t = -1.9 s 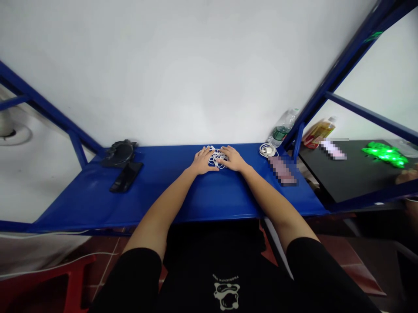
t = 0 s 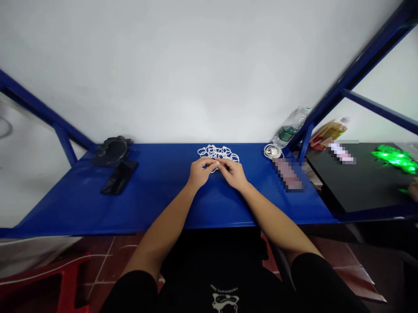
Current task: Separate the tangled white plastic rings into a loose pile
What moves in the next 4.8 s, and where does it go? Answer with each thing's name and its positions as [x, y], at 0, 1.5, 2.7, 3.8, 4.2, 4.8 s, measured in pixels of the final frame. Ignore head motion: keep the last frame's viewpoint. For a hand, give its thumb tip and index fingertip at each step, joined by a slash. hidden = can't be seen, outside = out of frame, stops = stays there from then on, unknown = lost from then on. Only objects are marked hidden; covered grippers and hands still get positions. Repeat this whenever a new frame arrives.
white plastic ring: [216, 166] [214, 186] [213, 192] stops
white plastic ring: hidden hidden [222, 167] [213, 187] [214, 191] [214, 191]
left hand: [217, 162]/[217, 163] [215, 172]/[219, 169] [218, 165]/[217, 165] [223, 184]/[217, 187] [217, 165]/[219, 161] [217, 165]/[218, 165]
right hand: [219, 166]/[215, 160] [212, 189]/[207, 192] [220, 165]/[218, 166] [224, 166]/[223, 164] [222, 164]/[220, 163] [219, 166]/[217, 166]

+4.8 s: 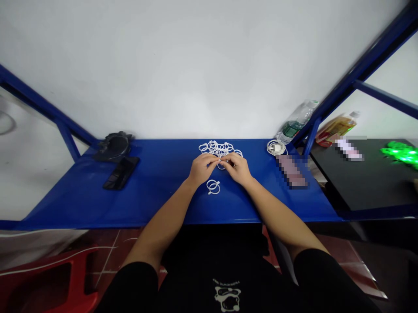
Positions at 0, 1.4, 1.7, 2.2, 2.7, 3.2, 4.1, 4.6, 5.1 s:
white plastic ring: [221, 163] [221, 183] stops
white plastic ring: hidden [218, 160] [219, 163] [218, 166] [218, 180] [216, 194] stops
white plastic ring: hidden hidden hidden hidden [237, 161] [238, 163] [222, 163] [224, 165] [215, 179]
left hand: [219, 161]/[220, 161] [214, 161]/[217, 159] [217, 161]/[219, 161] [215, 163]/[215, 166] [226, 179]/[225, 177] [226, 177]/[224, 178] [222, 164]/[222, 165] [220, 164]/[221, 165] [225, 175]/[223, 174]
right hand: [220, 162]/[219, 162] [220, 164]/[216, 157] [221, 161]/[220, 162] [220, 163]/[219, 164] [238, 161]/[233, 157] [240, 160]/[234, 155] [222, 164]/[223, 164] [224, 162]/[226, 162] [232, 167]/[232, 162]

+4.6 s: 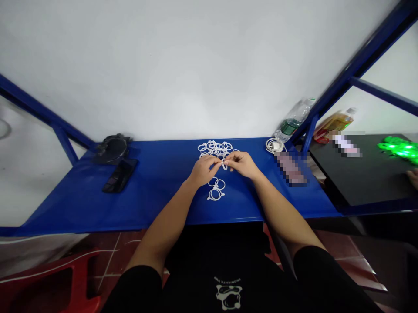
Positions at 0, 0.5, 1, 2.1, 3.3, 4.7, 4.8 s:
white plastic ring: [224, 164] [216, 178] [213, 181] [213, 181] hidden hidden hidden
white plastic ring: hidden [234, 163] [228, 164] [228, 173] stops
white plastic ring: hidden hidden hidden [236, 154] [221, 162] hidden hidden
left hand: [220, 163]/[221, 164] [225, 174]/[223, 174] [223, 167]/[225, 166] [213, 163]/[213, 158] [219, 161]/[219, 165] [221, 165]/[220, 155] [223, 165]/[221, 156]
right hand: [224, 161]/[226, 161] [232, 166]/[232, 161] [227, 163]/[226, 164] [240, 158]/[234, 153] [222, 161]/[221, 163] stops

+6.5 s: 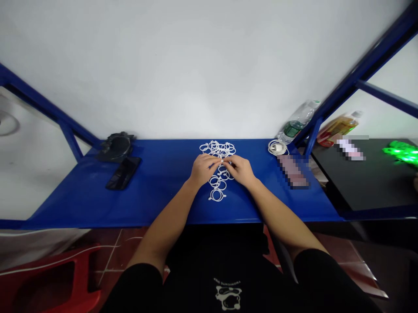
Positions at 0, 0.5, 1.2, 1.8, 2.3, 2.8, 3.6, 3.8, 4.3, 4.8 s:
white plastic ring: [221, 162] [222, 163] [221, 175] hidden hidden hidden hidden hidden hidden hidden
white plastic ring: hidden hidden [229, 158] [225, 159] [222, 161] [220, 162] hidden hidden hidden hidden
left hand: [220, 161]/[221, 161] [222, 161]/[222, 163] [227, 177]/[225, 175] [222, 165]/[223, 161] [221, 163]/[220, 165] [216, 161]/[218, 161] [222, 167]/[224, 167] [223, 168]/[224, 165] [220, 163]/[222, 158] [221, 162]/[222, 162]
right hand: [224, 163]/[221, 161] [224, 164]/[223, 166] [234, 162]/[225, 157] [228, 160]/[224, 153] [224, 163]/[222, 164] [225, 165]/[222, 162] [227, 161]/[227, 162] [227, 160]/[226, 160] [225, 161]/[223, 159] [224, 162]/[220, 161]

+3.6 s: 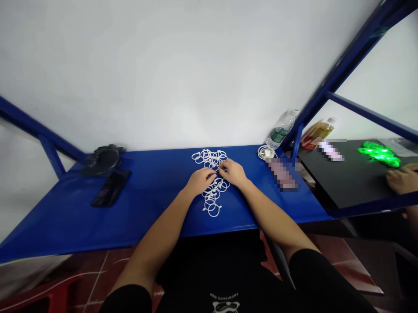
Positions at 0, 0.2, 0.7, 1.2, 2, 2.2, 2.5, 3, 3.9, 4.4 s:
white plastic ring: [220, 168] [219, 168] [214, 168] [214, 168] [208, 177] hidden hidden hidden hidden hidden
white plastic ring: hidden hidden hidden hidden [224, 165] [223, 165] [226, 165] [226, 166] [214, 168] [217, 171]
left hand: [215, 175]/[217, 174] [215, 175]/[216, 173] [213, 171]/[214, 166] [213, 169]/[214, 169] [210, 174]/[210, 175] [216, 176]/[214, 178] [218, 180]/[217, 181] [217, 177]/[217, 175] [213, 169]/[214, 170] [211, 172]/[211, 170]
right hand: [220, 168]/[219, 169] [220, 167]/[219, 167] [217, 168]/[215, 167] [216, 169]/[212, 168] [227, 165]/[221, 162] [221, 167]/[221, 160] [222, 167]/[225, 161] [226, 168]/[225, 167] [216, 168]/[213, 169] [221, 169]/[219, 168]

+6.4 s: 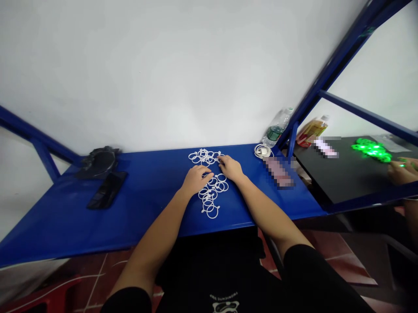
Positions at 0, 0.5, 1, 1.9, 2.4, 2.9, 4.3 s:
white plastic ring: [219, 159] [211, 162] [211, 169] [221, 177] [221, 177] [221, 177] hidden
white plastic ring: hidden hidden hidden [223, 160] [224, 160] [220, 155] [215, 167]
left hand: [212, 173]/[212, 173] [207, 167]/[209, 160] [209, 168]/[210, 170] [214, 176]/[213, 178] [213, 174]/[214, 175] [214, 174]/[214, 176] [194, 158]/[196, 157]
right hand: [220, 165]/[216, 157] [214, 166]/[214, 154] [212, 168]/[208, 167] [223, 161]/[222, 156] [223, 164]/[222, 166] [221, 161]/[217, 160] [214, 166]/[211, 164]

